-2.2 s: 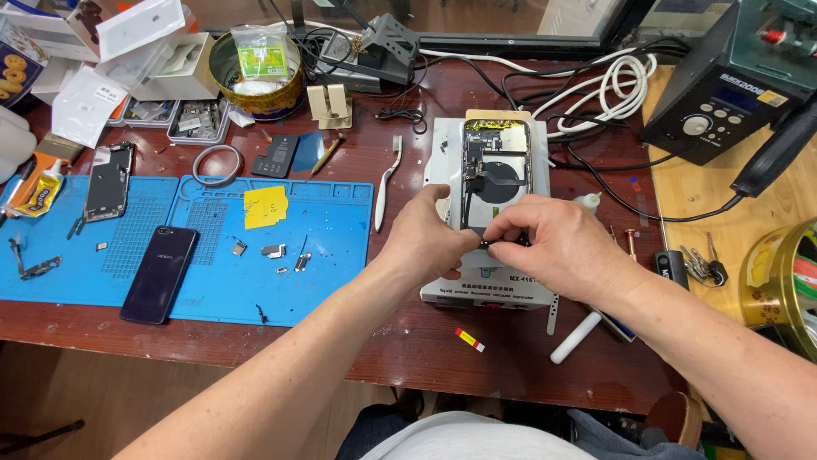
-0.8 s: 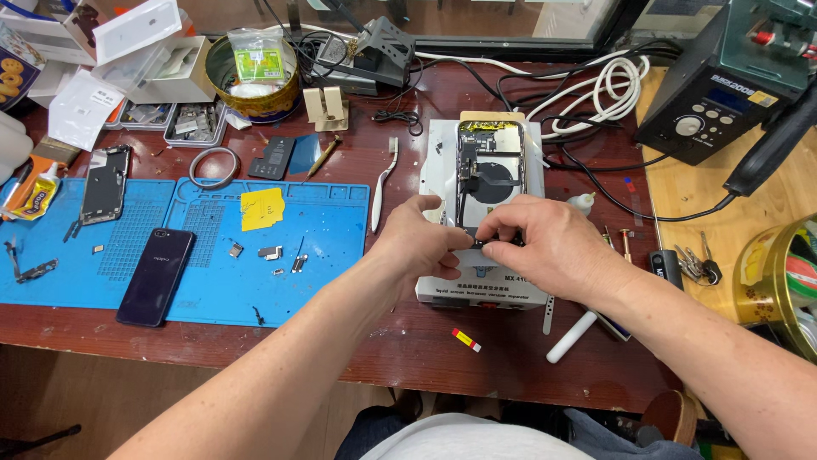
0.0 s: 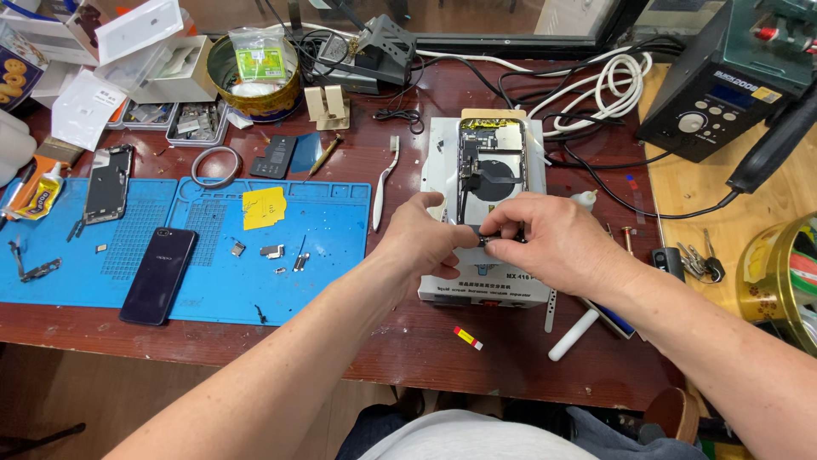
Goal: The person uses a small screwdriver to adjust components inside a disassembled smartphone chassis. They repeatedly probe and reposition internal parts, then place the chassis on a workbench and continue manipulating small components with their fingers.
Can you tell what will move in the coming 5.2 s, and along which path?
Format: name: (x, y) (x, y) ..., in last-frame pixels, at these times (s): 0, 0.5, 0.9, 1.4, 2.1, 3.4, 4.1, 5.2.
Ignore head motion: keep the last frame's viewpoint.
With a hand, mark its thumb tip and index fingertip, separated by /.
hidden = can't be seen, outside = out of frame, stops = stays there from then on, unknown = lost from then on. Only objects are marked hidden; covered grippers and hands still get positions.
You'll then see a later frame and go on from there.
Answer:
left hand: (474, 243)/(438, 199) (471, 243)/(432, 193) (461, 244)/(433, 199) (461, 250)/(428, 188) (461, 243)/(455, 212) (449, 255)/(467, 240) (467, 230)/(442, 214) (464, 238)/(437, 206)
right hand: (494, 250)/(491, 235) (487, 234)/(484, 226) (484, 242)/(496, 229) (487, 238)/(487, 235) (488, 232)/(482, 221) (488, 237)/(481, 230) (486, 238)/(489, 229) (489, 242)/(483, 234)

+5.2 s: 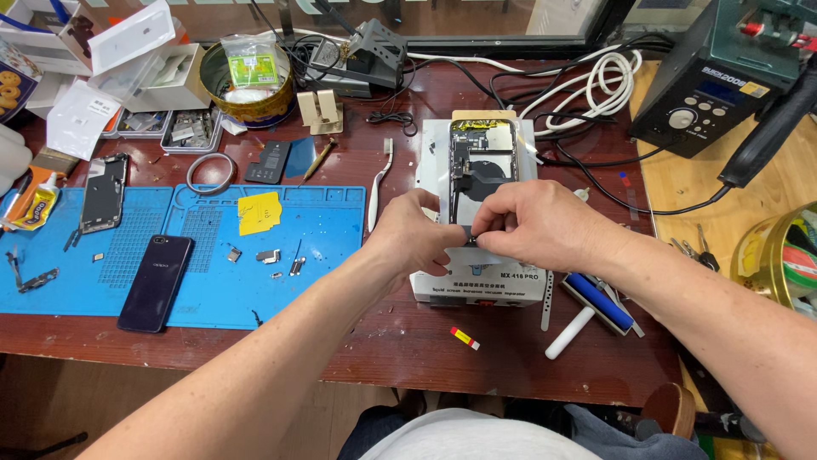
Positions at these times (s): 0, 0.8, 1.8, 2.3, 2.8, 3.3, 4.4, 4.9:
left hand: (461, 239)/(434, 208) (463, 242)/(444, 216) (462, 239)/(444, 216) (496, 252)/(505, 225) (489, 250)/(510, 235) (492, 253)/(513, 235) (486, 250)/(513, 233) (480, 251)/(513, 232)
right hand: (486, 242)/(480, 234) (480, 245)/(485, 237) (512, 202)/(512, 197) (533, 230)/(533, 211) (530, 224)/(525, 218) (519, 219)/(526, 214) (519, 206)/(528, 188) (519, 203)/(528, 187)

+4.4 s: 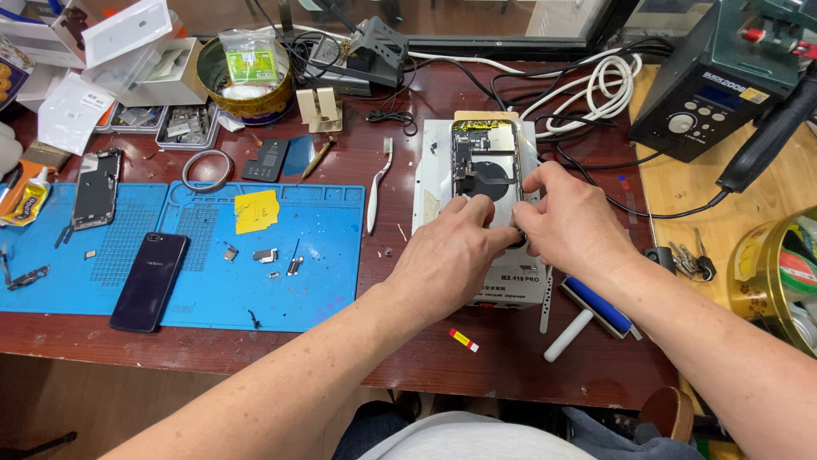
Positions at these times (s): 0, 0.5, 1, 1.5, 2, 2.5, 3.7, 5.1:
left hand: (487, 254)/(515, 237) (481, 255)/(515, 236) (486, 248)/(515, 230) (483, 253)/(512, 231) (482, 255)/(508, 232) (462, 224)/(427, 188) (463, 221)/(438, 196) (458, 261)/(447, 217)
right hand: (521, 210)/(530, 192) (521, 207)/(530, 190) (529, 201)/(523, 197) (519, 211)/(525, 196) (519, 212)/(525, 195) (517, 216)/(527, 199) (517, 227)/(534, 194) (513, 217)/(526, 183)

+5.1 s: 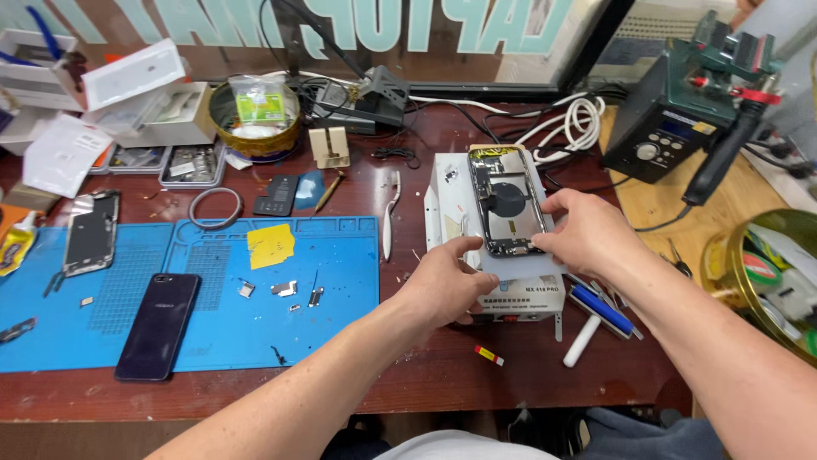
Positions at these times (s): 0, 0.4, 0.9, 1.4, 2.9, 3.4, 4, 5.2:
small black phone component with thin cable: (315, 295) (315, 295) (315, 295) (315, 295) (315, 295) (315, 295) (321, 286) (459, 221)
left hand: (494, 281)/(477, 242) (489, 311)/(478, 245) (488, 308)/(479, 272) (495, 301)/(483, 263) (505, 270)/(515, 256) (419, 262)/(414, 261) (320, 296)/(312, 294) (454, 231)/(448, 224)
right hand: (537, 243)/(546, 214) (538, 242)/(546, 215) (537, 256)/(550, 231) (535, 255)/(549, 231) (536, 258)/(550, 233) (551, 215)/(561, 205) (506, 229)/(509, 222) (569, 230)/(567, 228)

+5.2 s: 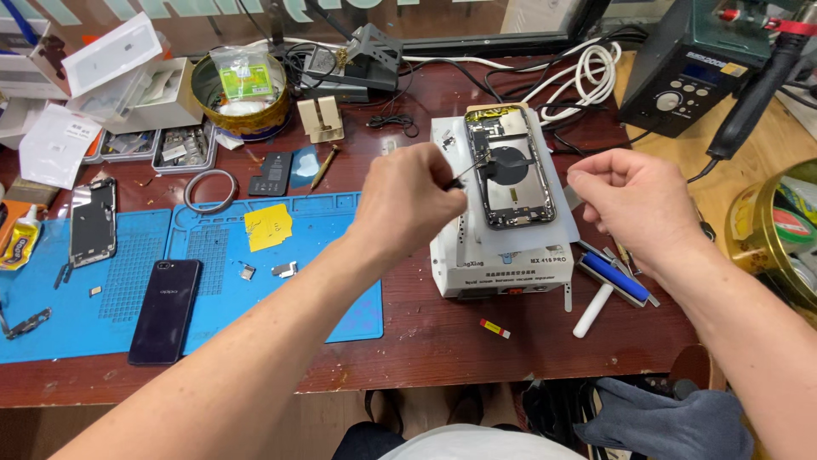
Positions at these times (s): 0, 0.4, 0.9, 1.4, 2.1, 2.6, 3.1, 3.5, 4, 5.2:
small black phone component with thin cable: (457, 183) (485, 187) (518, 192) (513, 194) (501, 206) (512, 206) (513, 209) (517, 204) (508, 208) (505, 212)
left hand: (453, 194)/(445, 187) (498, 212)/(498, 199) (502, 200)/(496, 189) (498, 181)/(503, 158) (471, 198)/(487, 196) (473, 202)/(488, 197) (496, 240)/(493, 209) (495, 240)/(491, 213) (499, 240)/(490, 199) (494, 223)/(496, 206)
right hand: (572, 179)/(569, 178) (563, 183)/(558, 172) (528, 195)/(522, 181) (521, 193)/(515, 187) (516, 207)/(511, 198) (524, 205)/(513, 196) (530, 205)/(519, 197) (531, 202)/(522, 195) (522, 205)/(515, 197) (520, 212)/(514, 202)

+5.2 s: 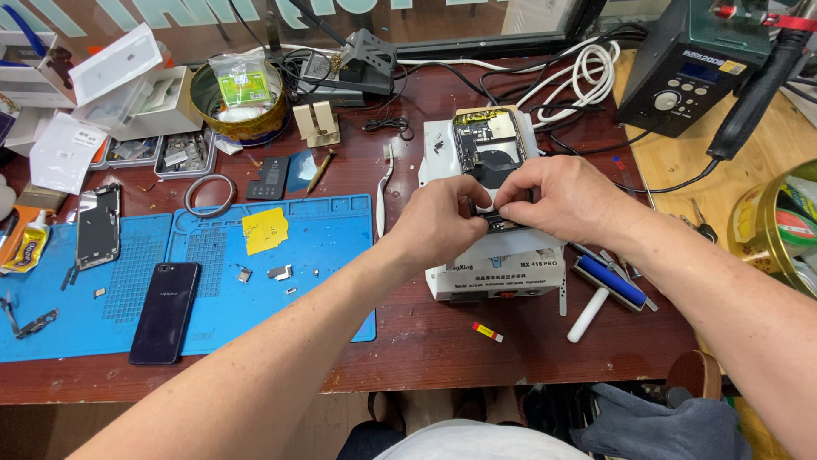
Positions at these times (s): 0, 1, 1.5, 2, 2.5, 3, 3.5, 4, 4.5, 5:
left hand: (480, 226)/(483, 209) (473, 230)/(484, 213) (487, 215)/(481, 211) (485, 212)/(482, 210) (476, 223)/(486, 200) (485, 235)/(479, 211) (488, 235)/(478, 213) (480, 237)/(475, 197) (465, 224)/(443, 168) (464, 223)/(446, 172)
right hand: (506, 215)/(501, 204) (505, 219)/(501, 208) (520, 195)/(511, 188) (518, 212)/(515, 202) (514, 218)/(515, 207) (501, 216)/(497, 203) stops

